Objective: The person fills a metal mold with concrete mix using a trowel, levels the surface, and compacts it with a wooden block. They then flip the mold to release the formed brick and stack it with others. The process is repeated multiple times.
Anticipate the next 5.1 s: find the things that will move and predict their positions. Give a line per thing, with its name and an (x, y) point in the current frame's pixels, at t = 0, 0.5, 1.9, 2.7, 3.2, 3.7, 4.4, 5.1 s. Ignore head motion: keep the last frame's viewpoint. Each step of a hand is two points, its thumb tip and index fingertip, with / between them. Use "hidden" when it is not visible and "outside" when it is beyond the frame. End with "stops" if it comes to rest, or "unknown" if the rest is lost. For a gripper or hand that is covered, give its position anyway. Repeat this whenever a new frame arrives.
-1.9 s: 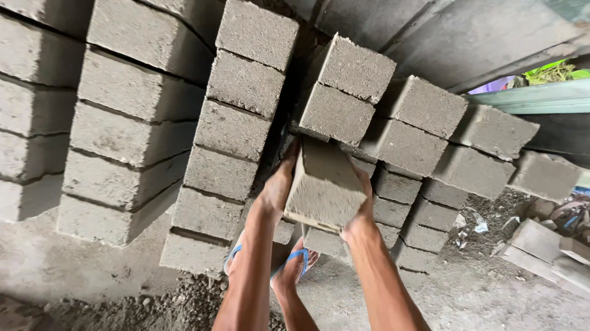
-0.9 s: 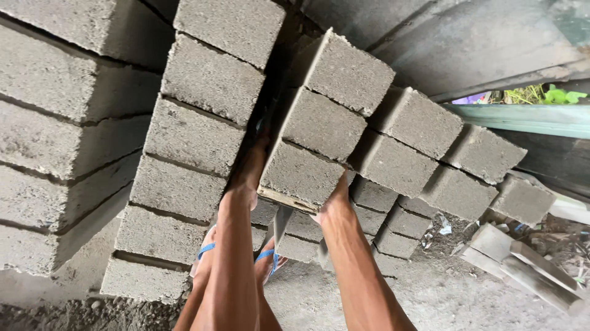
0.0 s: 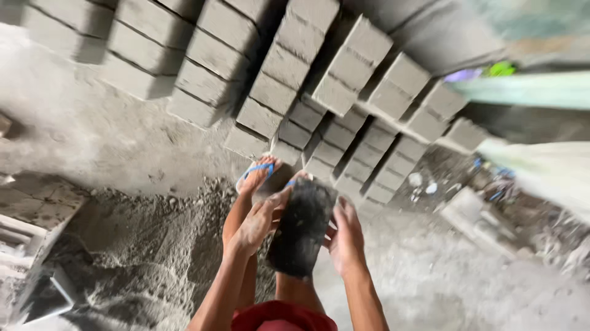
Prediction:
black rectangular base plate: (302, 227) (29, 225) outside outside outside outside outside outside
left hand: (279, 203)/(293, 198) outside outside outside outside outside outside outside
right hand: (338, 217)/(339, 207) outside outside outside outside outside outside outside

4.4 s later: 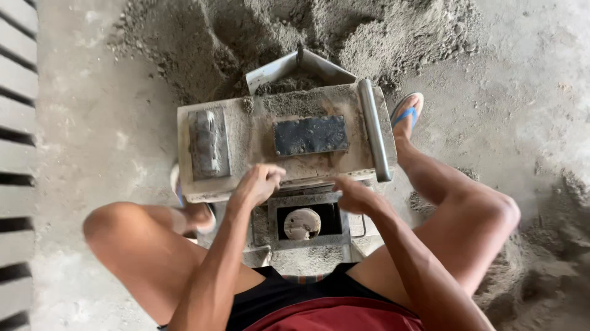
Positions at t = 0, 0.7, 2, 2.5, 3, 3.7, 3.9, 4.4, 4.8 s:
metal brick mold with handles: (309, 219) (309, 233) (308, 136) stops
thick grooved metal scraper: (272, 72) (272, 72) (272, 72) (287, 55) (288, 18) (266, 60) (268, 60) outside (275, 30)
thin metal scraper plate: (328, 69) (328, 69) (328, 69) (318, 52) (334, 24) (322, 64) (324, 66) (347, 6) (351, 20)
left hand: (279, 185)/(283, 187) (257, 222)/(257, 233) (237, 110)/(242, 120) (279, 61)/(279, 63) (279, 24)/(281, 28) (266, 66)/(267, 74) (268, 64)/(268, 72) (267, 24)/(267, 37) (273, 51)/(269, 61)
right hand: (338, 200)/(327, 186) (353, 219)/(357, 222) (373, 94)/(366, 112) (329, 55)/(328, 54) (337, 28)/(343, 36) (323, 70)/(319, 80) (323, 72)/(321, 81) (343, 31)/(343, 38) (353, 51)/(352, 52)

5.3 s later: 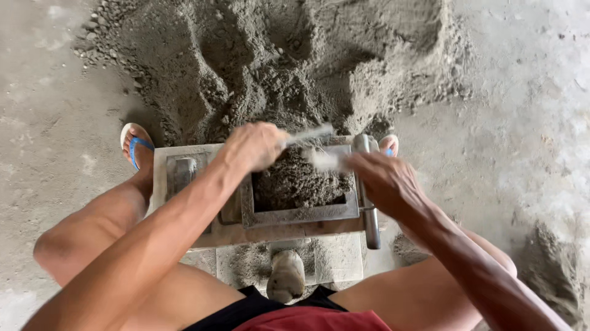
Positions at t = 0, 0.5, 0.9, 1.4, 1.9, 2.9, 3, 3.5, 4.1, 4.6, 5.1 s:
thick grooved metal scraper: (302, 137) (261, 74) (232, 84) (236, 119) (261, 147) (282, 132) (270, 133) (271, 155) (228, 123) (238, 99) (270, 107)
thin metal scraper plate: (329, 161) (343, 115) (290, 123) (278, 125) (295, 160) (332, 170) (321, 149) (322, 159) (323, 150) (313, 87) (320, 105)
left hand: (281, 151)/(276, 153) (250, 102)/(251, 100) (229, 100)/(221, 101) (243, 149)/(232, 141) (258, 194)/(249, 177) (261, 169)/(275, 151) (256, 177)/(256, 161) (287, 206)/(270, 192) (227, 165)/(228, 146) (230, 104)/(225, 103) (243, 105)/(243, 115)
right hand: (359, 171)/(342, 176) (362, 124)/(358, 120) (294, 117)/(296, 118) (295, 127)/(291, 121) (337, 168)/(313, 165) (357, 180)/(351, 178) (352, 163)/(341, 159) (339, 204)/(335, 178) (342, 161)/(347, 156) (317, 92)/(327, 95) (337, 104)/(341, 94)

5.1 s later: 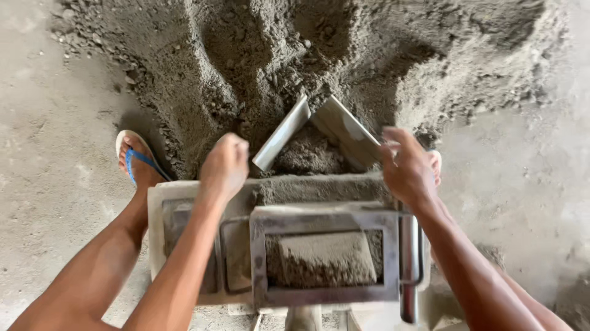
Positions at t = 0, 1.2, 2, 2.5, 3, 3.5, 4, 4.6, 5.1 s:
wooden tamping block: hidden (172, 297) (108, 257) (318, 208) (305, 212) (323, 200) (327, 201) (321, 196) (315, 198)
steel pipe: (408, 257) (408, 257) (408, 257) (416, 239) (445, 303) outside outside outside (352, 325)
left hand: (247, 152)/(248, 159) (113, 325)/(96, 313) outside outside/(367, 297) (400, 312)/(375, 278) outside/(354, 276) (289, 329)/(283, 264) (290, 328)/(284, 268) (293, 322)/(289, 260)
right hand: (379, 152)/(385, 134) outside outside (414, 305)/(423, 310) (468, 321)/(441, 319) outside outside outside outside

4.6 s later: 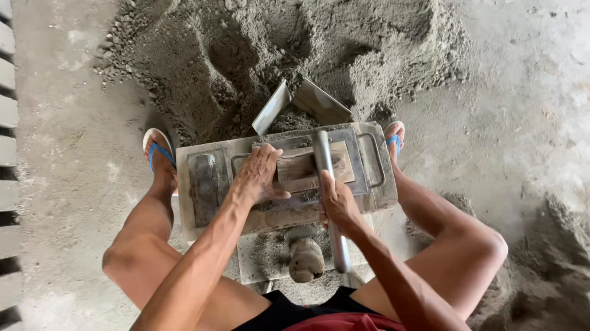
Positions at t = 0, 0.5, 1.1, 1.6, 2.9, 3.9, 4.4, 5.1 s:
wooden tamping block: (309, 166) (304, 171) (311, 171) (311, 169) (181, 284) stops
steel pipe: (331, 200) (336, 202) (390, 204) (371, 173) (377, 176) stops
flat metal trowel: hidden hidden hidden hidden hidden hidden (483, 272) (457, 284)
left hand: (289, 207)/(280, 164) (291, 205)/(283, 159) (335, 194)/(318, 158) (333, 191)/(320, 164) (128, 231)/(93, 222) (358, 162)/(337, 139) (572, 240)/(540, 228) (566, 265)/(537, 255)
right hand: (335, 175)/(328, 199) (327, 173)/(322, 193) (386, 179)/(381, 201) (388, 191)/(381, 178) (113, 262)/(87, 256) (382, 135)/(394, 113) (491, 269)/(500, 279) (453, 286)/(449, 286)

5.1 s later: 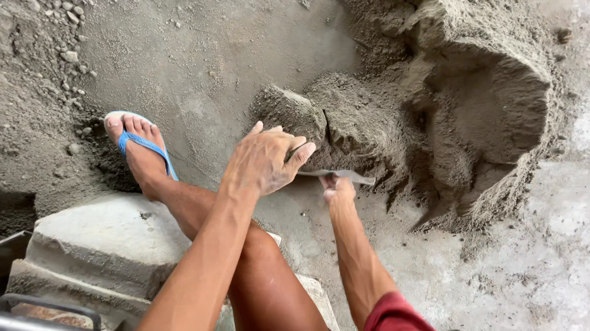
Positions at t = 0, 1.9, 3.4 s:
flat metal trowel: (337, 176) outside outside
left hand: (316, 151)/(304, 146) outside outside
right hand: (335, 185)/(336, 184) outside outside

